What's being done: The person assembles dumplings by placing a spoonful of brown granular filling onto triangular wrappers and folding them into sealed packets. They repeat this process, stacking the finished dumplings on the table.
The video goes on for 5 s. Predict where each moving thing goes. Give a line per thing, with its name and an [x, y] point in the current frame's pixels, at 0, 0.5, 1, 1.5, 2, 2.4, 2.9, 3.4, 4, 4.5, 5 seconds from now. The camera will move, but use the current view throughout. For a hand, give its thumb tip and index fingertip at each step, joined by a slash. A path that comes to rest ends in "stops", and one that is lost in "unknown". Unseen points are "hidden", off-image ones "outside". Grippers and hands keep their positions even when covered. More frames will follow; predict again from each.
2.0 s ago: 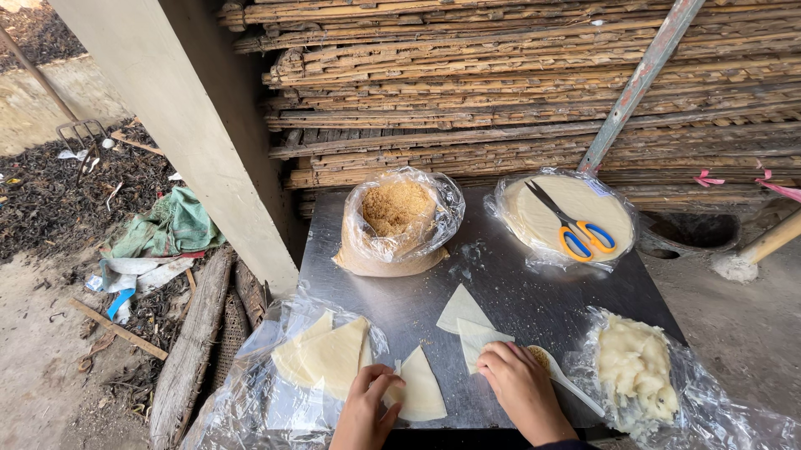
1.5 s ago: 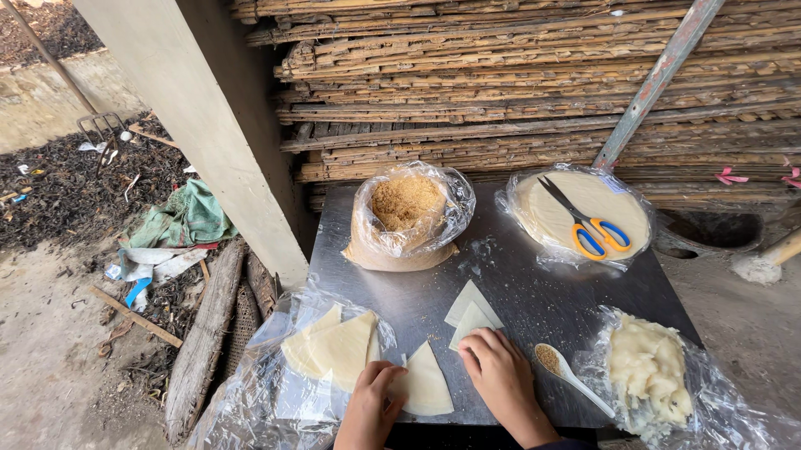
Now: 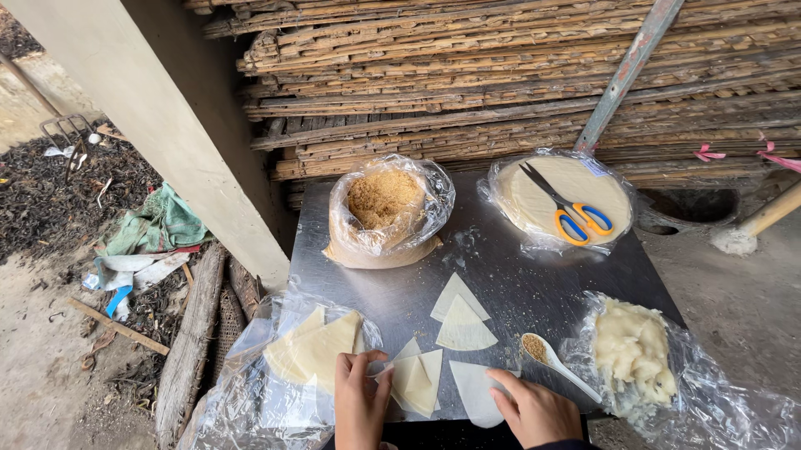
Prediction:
triangular wrapper: [482, 390] [502, 390] [481, 330] [466, 337] stops
triangular wrapper: [476, 394] [483, 388] [475, 382] [466, 375] [456, 368] [462, 365] [469, 360] stops
triangular wrapper: hidden hidden hidden hidden [425, 382] [418, 378] [455, 343] [459, 374] [464, 373] [464, 373] [468, 378]
triangular wrapper: hidden hidden hidden hidden hidden hidden hidden [417, 382] [418, 390] [446, 393] [468, 394]
left hand: [390, 376]/[382, 356] [416, 398]/[410, 368] [406, 380]/[400, 366] [410, 395]/[404, 380] [409, 376]/[403, 372] [421, 395]/[420, 373] [424, 421]/[424, 383] [413, 417]/[420, 396] [407, 377]/[408, 374] [435, 391]/[436, 378] [417, 413]/[419, 385]
right hand: [495, 393]/[489, 364] [505, 424]/[496, 396] [496, 336]/[499, 331] [466, 377]/[465, 368] [455, 397]/[452, 364] [437, 373]/[434, 361] [471, 349]/[470, 338] [480, 399]/[479, 388] [469, 411]/[467, 382] [454, 397]/[455, 383] [485, 408]/[478, 392]

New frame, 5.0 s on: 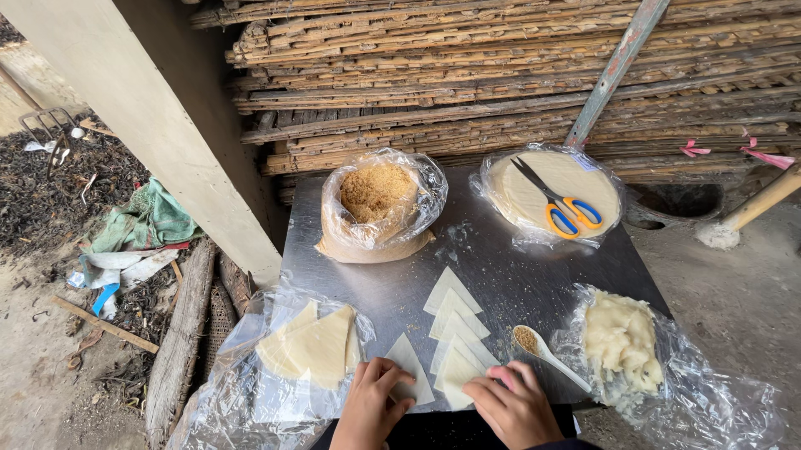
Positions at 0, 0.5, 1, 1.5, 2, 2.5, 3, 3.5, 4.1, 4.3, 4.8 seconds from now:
triangular wrapper: [405, 368] [408, 359] [379, 352] [387, 352] [386, 352] [384, 351] [382, 350] [383, 347] [376, 354] stops
small dab of pale paste: hidden hidden hidden hidden hidden hidden [623, 396] [595, 384] hidden hidden hidden
left hand: [410, 406]/[412, 378] [406, 376]/[402, 372] [367, 360]/[355, 339] [393, 365]/[387, 346] [401, 367]/[396, 349] [402, 368]/[398, 349] [404, 368]/[399, 351] [423, 370]/[415, 347] [475, 406]/[441, 343] [475, 408]/[444, 346] [453, 375]/[448, 366]
right hand: [477, 401]/[470, 384] [465, 432]/[466, 399] [609, 382]/[601, 349] [644, 410]/[632, 363] [632, 407]/[617, 373] [639, 417]/[616, 376] [651, 431]/[619, 396] [600, 402]/[574, 380] [503, 377]/[473, 341] [517, 367]/[482, 329] [525, 372]/[485, 331]

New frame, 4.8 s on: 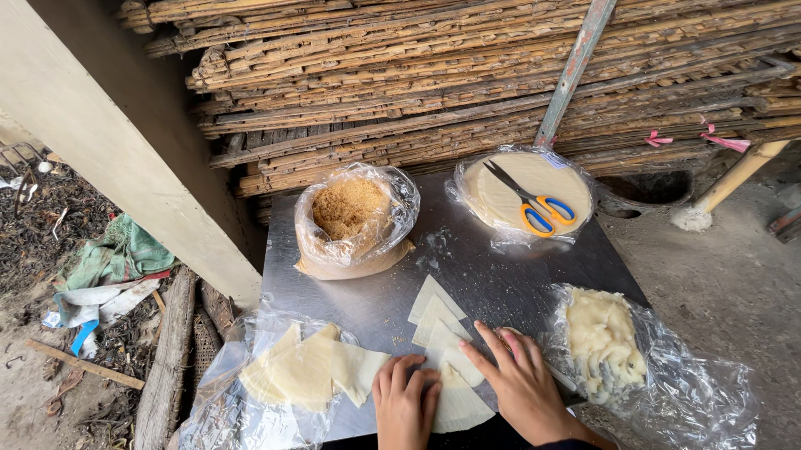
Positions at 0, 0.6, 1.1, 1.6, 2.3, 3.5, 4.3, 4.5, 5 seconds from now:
left hand: [438, 386]/[432, 377] [434, 386]/[432, 379] [434, 389]/[431, 382] [425, 402]/[421, 394] [439, 411]/[432, 405] [451, 419]/[429, 382] [444, 403]/[423, 372] [438, 396]/[427, 371] [434, 376]/[425, 364]
right hand: [508, 377]/[465, 339] [477, 422]/[476, 396] [478, 417]/[478, 405] [479, 422]/[478, 404] [471, 411]/[469, 398] [483, 406]/[443, 388] [490, 367]/[443, 346] [475, 373]/[428, 351] [490, 346]/[439, 321]

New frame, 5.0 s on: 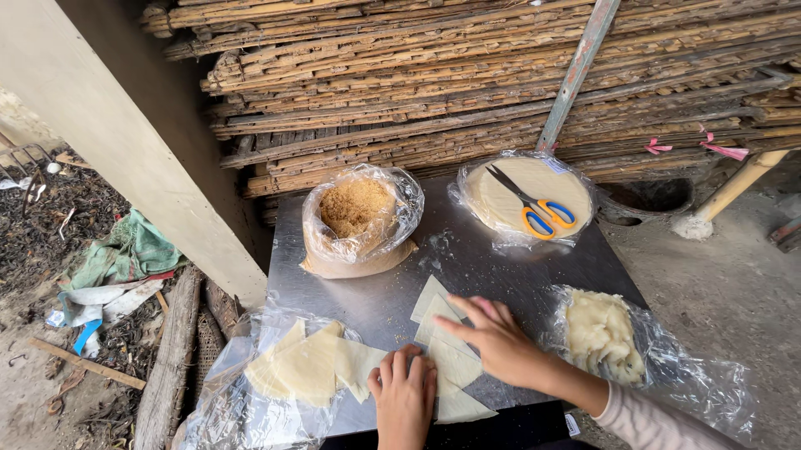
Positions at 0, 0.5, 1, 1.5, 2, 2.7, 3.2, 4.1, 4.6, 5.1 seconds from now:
white plastic spoon: [535, 356] [535, 356] [535, 356] [535, 356] [535, 356] [535, 356] [535, 356] [539, 361] [489, 401] [480, 420]
left hand: [433, 372]/[425, 360] [429, 367]/[415, 334] [425, 363]/[415, 333] [424, 358]/[417, 337] [425, 357]/[418, 337] [424, 356]/[418, 338] [427, 354]/[418, 339] [447, 424]/[447, 414] [436, 428]/[445, 415] [430, 437]/[446, 417]
right hand: [488, 343]/[439, 318] [478, 343]/[431, 324] [477, 318]/[436, 291] [469, 309]/[431, 289] [470, 294]/[430, 271] [453, 278]/[423, 257] [467, 281]/[460, 254] [552, 383]/[548, 361] [527, 406]/[513, 397] outside/[505, 429]

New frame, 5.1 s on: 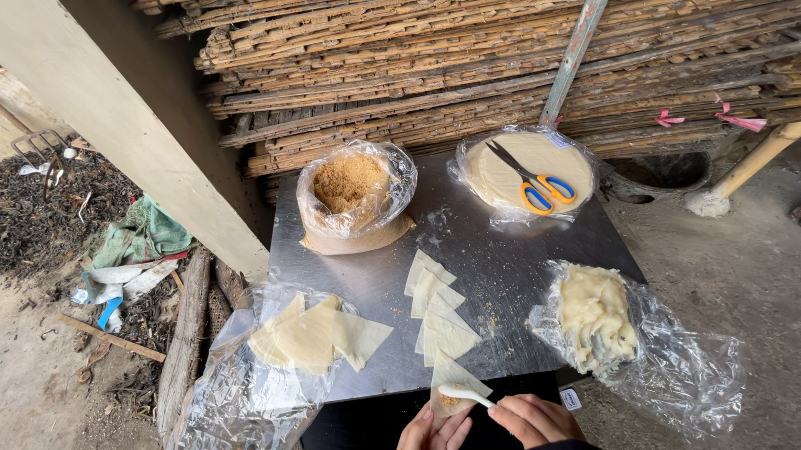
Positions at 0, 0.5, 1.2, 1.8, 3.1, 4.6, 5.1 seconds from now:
white plastic spoon: [468, 394] [495, 337] stops
left hand: [427, 412]/[443, 394] [428, 412]/[442, 393] [429, 417]/[444, 393] [429, 415]/[444, 393] [451, 421]/[438, 389] [452, 406]/[442, 392] [443, 397]/[444, 382]
right hand: [504, 425]/[497, 404] [527, 357]/[524, 338] [474, 413]/[467, 384] [471, 416]/[464, 393] [467, 407]/[462, 390] [461, 400]/[456, 383] [464, 405]/[458, 390]

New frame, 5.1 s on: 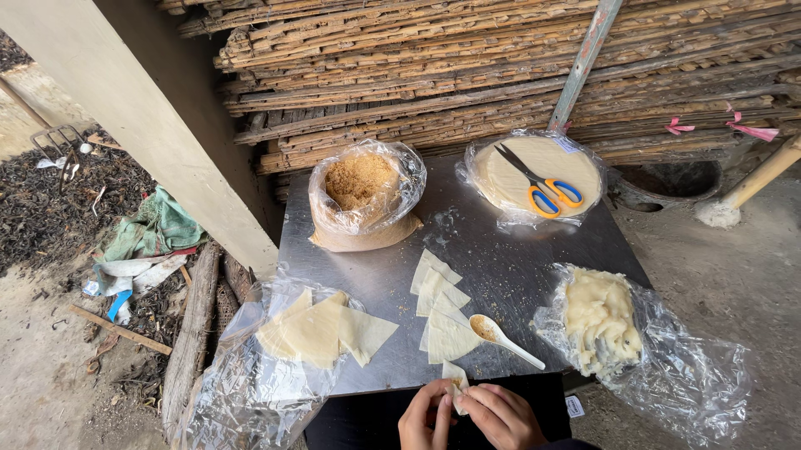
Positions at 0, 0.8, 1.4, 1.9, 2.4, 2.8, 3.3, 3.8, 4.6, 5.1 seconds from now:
triangular wrapper: [457, 385] [462, 382] [455, 369] [459, 367] [461, 369] [461, 371] [460, 365] stops
left hand: [447, 398]/[448, 384] [453, 374]/[450, 364] [444, 363]/[443, 344] [448, 350]/[447, 342] [458, 359]/[458, 342] [456, 360]/[449, 348] [462, 404]/[455, 379] [466, 398]/[461, 384] [457, 378]/[455, 369] [460, 366]/[457, 359]
right hand: [468, 406]/[463, 391] [468, 400]/[463, 387] [467, 392]/[462, 379] [468, 392]/[464, 379] [468, 388]/[462, 376] [469, 387]/[464, 374] [470, 391]/[465, 375] [474, 393]/[473, 379] [472, 372]/[471, 363] [472, 367]/[474, 359]

